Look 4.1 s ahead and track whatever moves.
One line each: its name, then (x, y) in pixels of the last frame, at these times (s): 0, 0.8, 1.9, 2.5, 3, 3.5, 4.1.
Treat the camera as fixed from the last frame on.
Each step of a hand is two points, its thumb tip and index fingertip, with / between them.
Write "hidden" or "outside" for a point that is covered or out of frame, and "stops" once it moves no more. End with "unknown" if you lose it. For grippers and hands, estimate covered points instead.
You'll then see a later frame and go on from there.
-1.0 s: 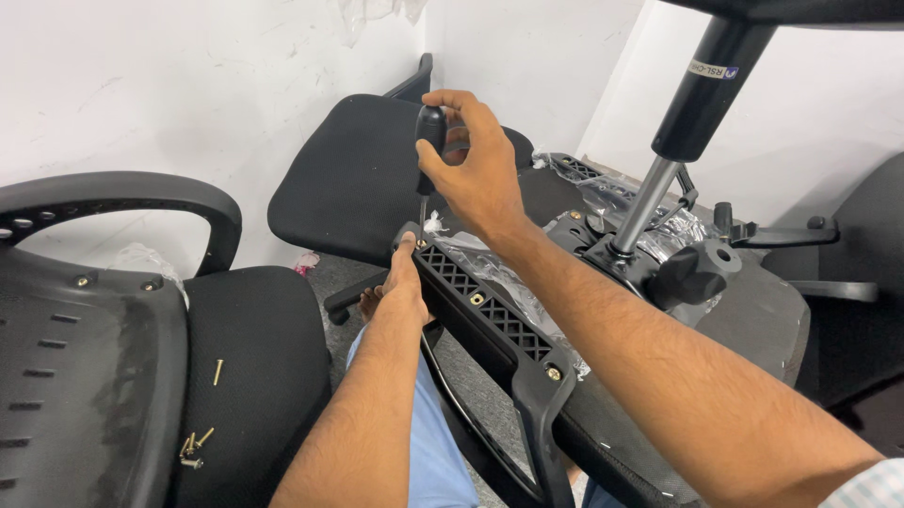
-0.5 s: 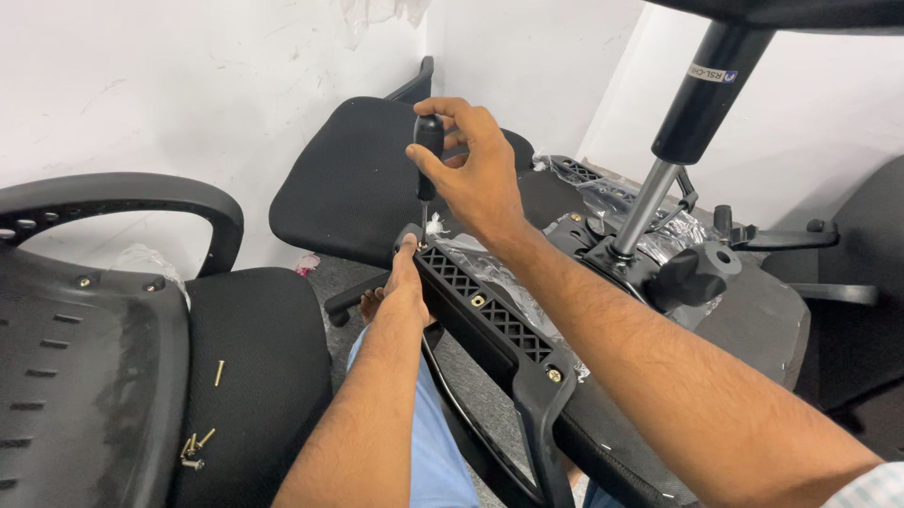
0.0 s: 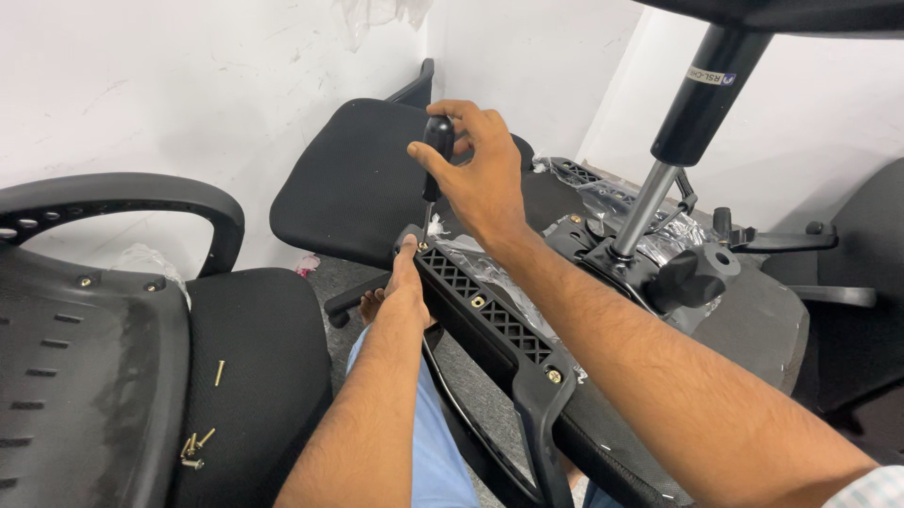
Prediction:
right hand: (413, 150)/(430, 111) (431, 145)/(438, 93) (427, 142)/(440, 107) (432, 147)/(433, 106) (430, 147)/(430, 103) (425, 151)/(429, 108) (425, 157)/(427, 112)

